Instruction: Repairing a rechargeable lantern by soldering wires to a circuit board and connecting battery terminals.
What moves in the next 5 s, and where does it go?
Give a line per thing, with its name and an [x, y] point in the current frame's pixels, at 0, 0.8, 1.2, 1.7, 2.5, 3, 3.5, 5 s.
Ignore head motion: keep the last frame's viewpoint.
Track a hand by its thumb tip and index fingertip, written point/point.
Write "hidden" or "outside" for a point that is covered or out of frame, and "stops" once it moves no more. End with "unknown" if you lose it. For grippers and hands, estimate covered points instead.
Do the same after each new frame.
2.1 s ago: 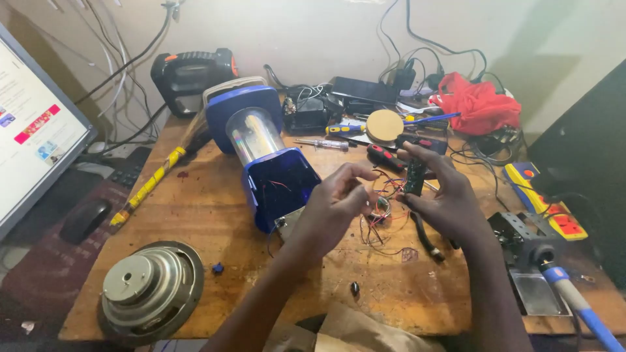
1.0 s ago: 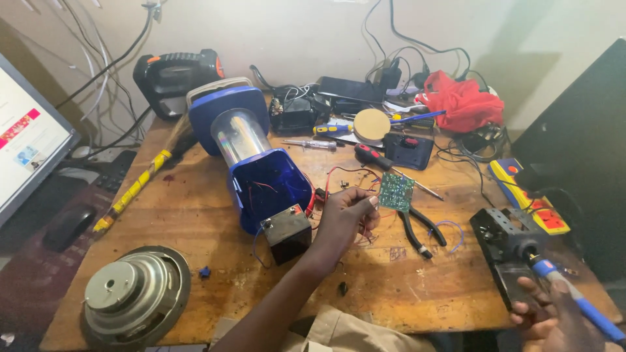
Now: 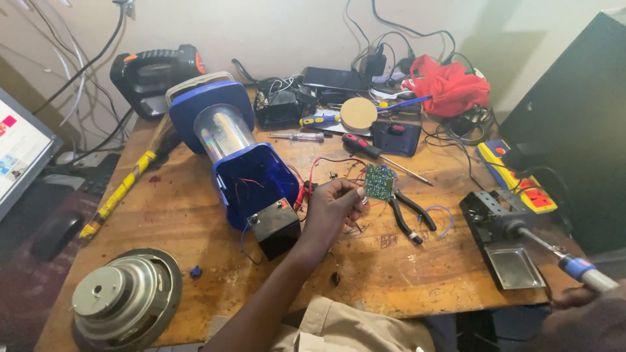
green circuit board: [379, 182] [382, 185] [380, 185] [360, 187] [367, 193] [364, 197] stops
blue soldering iron: [594, 279] [429, 250] [426, 250] [417, 254] [419, 250] [418, 252] [414, 253] [412, 253]
wire bundle with small round speaker: [356, 207] [358, 206] [356, 206] [355, 205] [351, 192] [350, 191] [349, 191] [345, 190]
left hand: [363, 189]/[362, 195] [363, 193]/[362, 200] [363, 194]/[361, 202] [356, 201]/[357, 212] [352, 201]/[360, 205] [352, 200]/[357, 209] [345, 201]/[351, 212] [339, 208]/[349, 216]
right hand: [600, 276]/[613, 280] [421, 243]/[433, 243] [417, 244]/[431, 243] [404, 250]/[417, 253] [408, 247]/[422, 247] [406, 249]/[418, 249] [404, 249]/[414, 249] [400, 250]/[411, 252]

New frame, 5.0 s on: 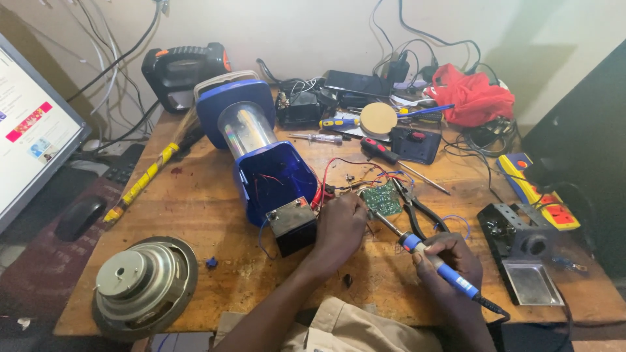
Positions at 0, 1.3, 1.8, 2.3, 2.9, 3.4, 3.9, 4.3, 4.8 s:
green circuit board: [380, 200] [385, 210] [385, 210] [385, 210] [385, 210] [386, 206] [429, 184] [431, 193] [431, 193]
blue soldering iron: [429, 258] [451, 262] [511, 266] [531, 274] [555, 285] stops
left hand: [356, 209]/[366, 218] [358, 210]/[361, 218] [359, 209]/[360, 220] [369, 211]/[374, 210] [368, 211]/[374, 219] [361, 210]/[364, 208] [372, 210]/[376, 207] [368, 206]/[361, 200] [374, 209]/[364, 200]
right hand: [416, 255]/[427, 257] [438, 253]/[453, 258] [509, 258]/[527, 266] unknown

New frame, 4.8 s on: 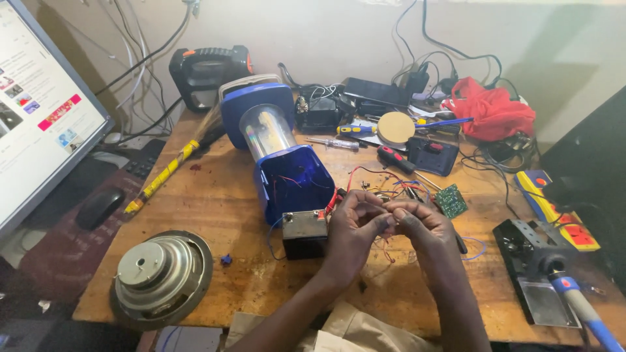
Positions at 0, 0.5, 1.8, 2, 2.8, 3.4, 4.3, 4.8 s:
wire bundle with small round speaker: [384, 205] [382, 205] [376, 213] [375, 212] [372, 212] [371, 203] [362, 206] [370, 199]
left hand: [394, 217]/[383, 207] [391, 227]/[397, 218] [360, 231]/[357, 229] [360, 229]/[355, 221] [358, 228]/[353, 224] [354, 201]/[342, 213] [339, 192]/[347, 175] [340, 203]/[344, 198]
right hand: [399, 213]/[387, 212] [403, 222]/[397, 233] [373, 235]/[374, 241] [373, 226]/[374, 231] [369, 220]/[373, 233] [363, 212]/[354, 216] [364, 197]/[355, 196] [347, 211]/[340, 207]

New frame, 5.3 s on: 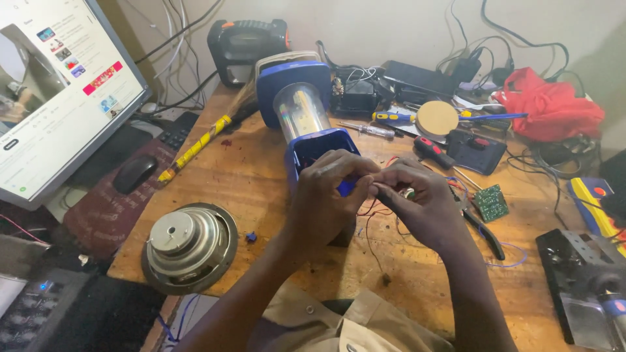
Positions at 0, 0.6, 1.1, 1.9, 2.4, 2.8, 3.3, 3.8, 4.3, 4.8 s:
wire bundle with small round speaker: [408, 196] [412, 201] [403, 208] [397, 205] [397, 203] [396, 197] [395, 200] [429, 179] [416, 201] [416, 201]
thin red lantern wire: [323, 167] [326, 167] [322, 163] [325, 165] [366, 174] [363, 167] [357, 179] [333, 158] [312, 137] [298, 136]
left hand: [373, 178]/[379, 170] [299, 179]/[323, 165] [309, 167]/[318, 161] [313, 158]/[320, 152] [362, 182]/[364, 173] [356, 174]/[355, 169] [356, 191]/[357, 185] [321, 165]/[322, 158] [305, 141]/[304, 143] [296, 137]/[295, 141]
right hand: [372, 188]/[371, 182] [423, 180]/[414, 174] [378, 187]/[376, 182] [384, 129]/[371, 124] [415, 119]/[404, 112] [418, 115]/[411, 105] [401, 123]/[392, 115] [355, 153]/[352, 146] [324, 139]/[321, 138] [305, 135]/[302, 132]

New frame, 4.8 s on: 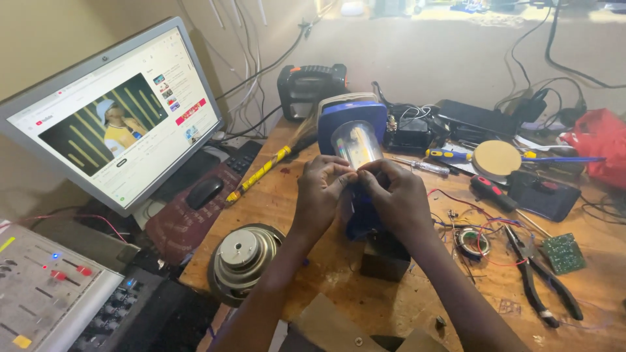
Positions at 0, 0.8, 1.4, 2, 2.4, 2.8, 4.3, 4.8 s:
left hand: [356, 173]/[354, 176] [356, 169]/[349, 167] [345, 175]/[348, 177] [355, 172]/[347, 170] [347, 157]/[346, 174] [353, 173]/[347, 168] [356, 176]/[351, 170] [356, 167]/[355, 168]
right hand: [366, 172]/[362, 169] [361, 173]/[357, 170] [359, 176]/[359, 171] [361, 174]/[360, 168] [359, 175]/[358, 169] [364, 174]/[361, 167] [364, 174]/[362, 170] [394, 168]/[379, 154]

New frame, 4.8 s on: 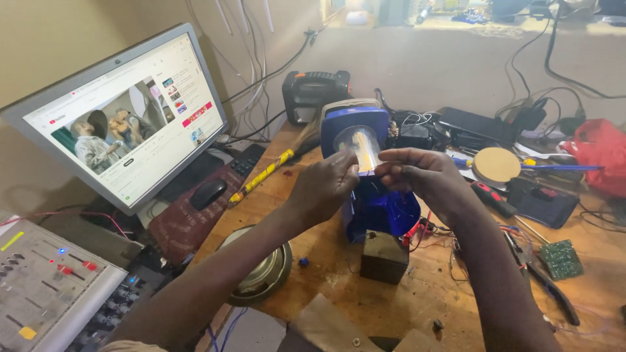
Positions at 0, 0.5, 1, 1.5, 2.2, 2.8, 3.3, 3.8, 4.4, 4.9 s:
thin red lantern wire: [367, 173] [392, 187] [386, 189] [394, 182] [400, 178] [405, 186] [405, 184] [399, 185] [400, 190] [387, 189]
left hand: [357, 170]/[356, 171] [388, 207]/[388, 186] [378, 202]/[376, 175] [384, 190]/[381, 186] [394, 188]/[396, 177] [398, 192]/[406, 182] [399, 194]/[407, 185] [394, 186]/[401, 171] [397, 191]/[390, 188] [365, 166]/[362, 165]
right hand: [393, 171]/[379, 157] [405, 172]/[388, 150] [395, 171]/[387, 150] [471, 166]/[450, 148] [414, 185]/[423, 167] [410, 188]/[431, 174] [411, 185]/[431, 172] [405, 187]/[402, 184] [404, 190]/[400, 186] [431, 174]/[421, 172]

